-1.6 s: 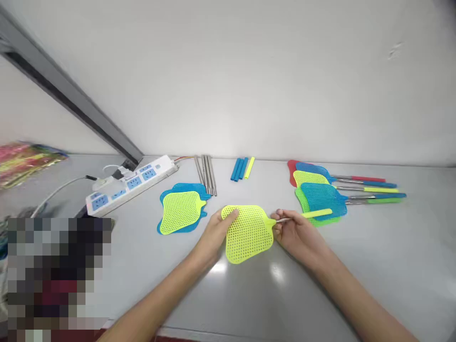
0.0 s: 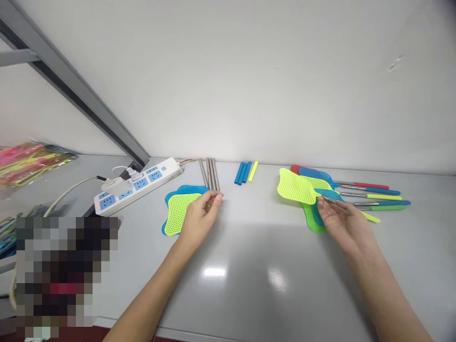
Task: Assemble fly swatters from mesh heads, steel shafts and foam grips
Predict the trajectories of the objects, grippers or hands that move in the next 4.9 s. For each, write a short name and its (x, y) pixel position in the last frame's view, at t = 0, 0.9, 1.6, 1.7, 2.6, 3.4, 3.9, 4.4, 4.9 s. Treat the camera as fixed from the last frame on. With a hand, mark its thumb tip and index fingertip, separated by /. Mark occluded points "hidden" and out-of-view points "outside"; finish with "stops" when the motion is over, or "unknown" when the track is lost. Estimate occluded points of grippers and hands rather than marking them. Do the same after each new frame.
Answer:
yellow fly swatter: (313, 195) (320, 186) (320, 186) (320, 186) (319, 184) (319, 185) (309, 201) (302, 188) (257, 168)
steel shaft: hidden (215, 180) (214, 181) (214, 178) (262, 198) (254, 234) (260, 238) stops
left hand: (222, 197)/(224, 198) (224, 198)/(219, 201) (213, 188)/(216, 199) (214, 189)/(217, 199) (245, 221)/(243, 234) (224, 242)/(224, 242) (273, 199)/(265, 182) (279, 178)/(282, 177) (233, 169)/(238, 165)
right hand: (333, 204)/(331, 194) (303, 210)/(301, 204) (300, 211)/(300, 207) (299, 211)/(300, 206) (329, 195)/(325, 190) (329, 197)/(325, 195) (328, 206)/(322, 205) (366, 183)/(356, 182) (337, 189)/(334, 178)

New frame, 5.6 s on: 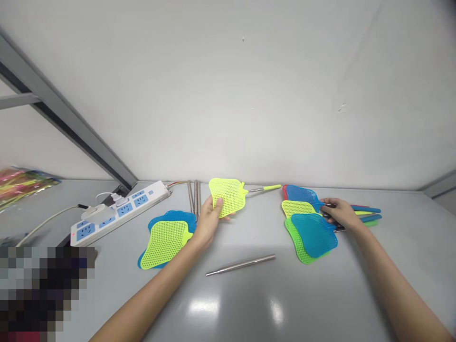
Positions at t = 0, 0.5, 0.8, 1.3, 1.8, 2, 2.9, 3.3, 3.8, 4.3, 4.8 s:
yellow fly swatter: (242, 194) (277, 198) (284, 202) (278, 205) (274, 200) stops
steel shaft: (241, 265) (241, 265) (241, 265) (241, 265) (241, 265) (239, 270) (251, 252) (252, 241) (250, 223) (254, 224) (257, 223)
left hand: (226, 197)/(228, 193) (263, 200)/(265, 197) (279, 205)/(283, 207) (279, 204)/(271, 210) (249, 258)/(237, 255) (240, 272)/(238, 274) (247, 256)/(250, 269) (222, 231)/(224, 240) (198, 217)/(199, 220) (206, 215)/(204, 220) (226, 197)/(223, 199)
right hand: (320, 209)/(318, 203) (320, 208)/(320, 201) (319, 207)/(317, 201) (319, 208)/(315, 200) (314, 200)/(309, 200) (285, 216)/(281, 218) (259, 240)/(250, 245) (269, 225)/(263, 233) (267, 210)/(262, 216) (267, 212)/(263, 218) (269, 212)/(266, 217)

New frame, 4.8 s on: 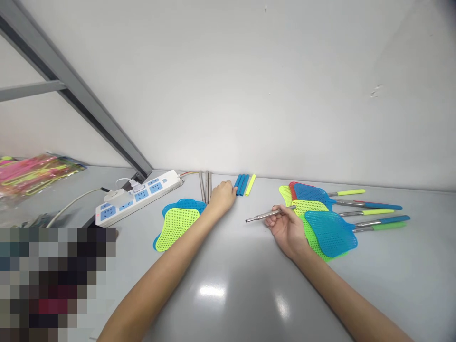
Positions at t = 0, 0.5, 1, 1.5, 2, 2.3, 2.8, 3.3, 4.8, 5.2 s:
steel shaft: (271, 214) (270, 217) (281, 230) (280, 235) (278, 231) (278, 232) (279, 234) (281, 235) (270, 251) (271, 254)
blue foam grip: (238, 182) (238, 184) (255, 174) (271, 180) (264, 175) (266, 174) (270, 175) (278, 176) (261, 203) (264, 210)
left hand: (237, 188)/(233, 190) (239, 189)/(236, 198) (262, 182)/(264, 185) (278, 187)/(280, 191) (272, 184)/(275, 188) (274, 184)/(276, 188) (275, 186)/(278, 192) (277, 188)/(282, 196) (262, 177)/(265, 184) (269, 190)/(263, 198)
right hand: (281, 205)/(278, 210) (279, 204)/(275, 212) (279, 204)/(273, 219) (274, 207)/(267, 221) (273, 208)/(268, 223) (273, 208)/(268, 224) (274, 208)/(268, 224) (277, 207)/(272, 225) (258, 223)/(266, 242) (256, 228)/(272, 247)

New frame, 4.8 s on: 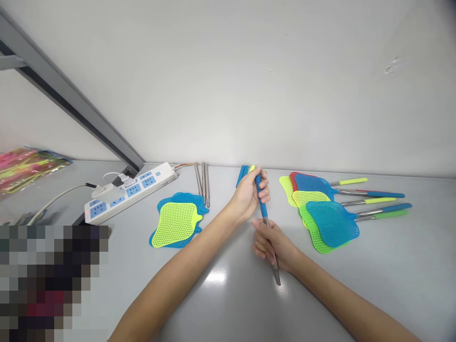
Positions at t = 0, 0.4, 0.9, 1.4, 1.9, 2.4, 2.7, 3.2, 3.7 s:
steel shaft: (271, 245) (272, 248) (273, 249) (274, 246) (259, 225) (261, 228) stops
blue foam grip: (261, 196) (264, 203) (266, 207) (271, 206) (250, 187) (250, 194) (252, 198) stops
left hand: (262, 168)/(265, 175) (268, 181)/(263, 190) (271, 185)/(264, 194) (275, 179)/(276, 195) (252, 158)/(251, 171) (249, 168)/(246, 180) (249, 174)/(245, 185) stops
right hand: (258, 217)/(266, 236) (256, 221)/(273, 240) (252, 227)/(266, 235) (255, 223)/(268, 231) (261, 212)/(261, 231) (260, 214)/(263, 233) stops

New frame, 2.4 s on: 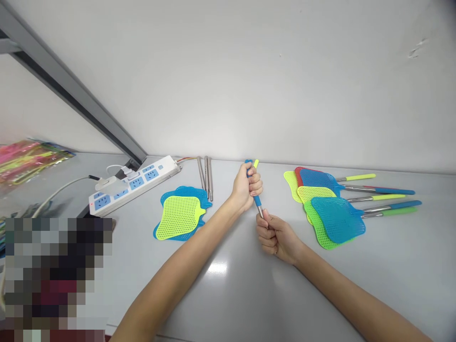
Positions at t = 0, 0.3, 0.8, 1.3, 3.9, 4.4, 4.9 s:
steel shaft: (264, 222) (266, 223) (266, 224) (266, 225) (257, 213) (264, 214) (260, 214)
blue foam grip: (254, 188) (256, 193) (256, 194) (257, 195) (295, 220) stops
left hand: (253, 162)/(250, 174) (253, 167)/(249, 179) (253, 168)/(250, 182) (253, 169)/(251, 183) (307, 220)/(304, 225) (279, 199)/(279, 205) (197, 194)/(187, 183)
right hand: (264, 209)/(267, 227) (264, 210)/(267, 227) (265, 211)/(268, 229) (265, 212)/(269, 230) (269, 212)/(262, 220) (262, 213)/(259, 215) (261, 213)/(255, 211)

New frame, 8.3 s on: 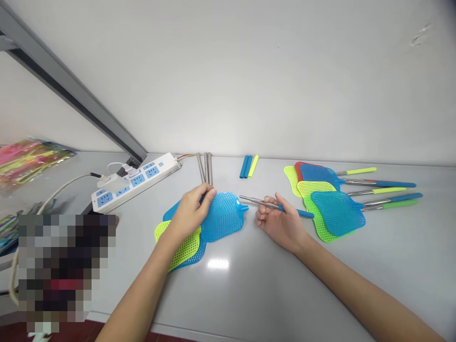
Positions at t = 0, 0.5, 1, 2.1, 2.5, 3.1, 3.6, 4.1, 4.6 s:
blue foam grip: (296, 211) (298, 212) (300, 212) (301, 211) (301, 208) (303, 206) (307, 201) (309, 201) (310, 206)
blue mesh head: (219, 215) (213, 209) (212, 209) (210, 213) (211, 216) (215, 220) (227, 225) (226, 223) (225, 214)
left hand: (215, 191)/(214, 199) (207, 187)/(205, 195) (205, 186)/(204, 194) (208, 189)/(206, 198) (211, 190)/(210, 199) (216, 193)/(213, 204) (228, 200)/(227, 206) (226, 198)/(226, 193) (222, 193)/(225, 197)
right hand: (277, 194)/(270, 202) (278, 195)/(271, 204) (278, 196)/(271, 204) (273, 199)/(268, 212) (273, 199)/(269, 214) (275, 197)/(273, 214) (273, 198)/(271, 212) (274, 197)/(271, 211) (274, 201)/(270, 207)

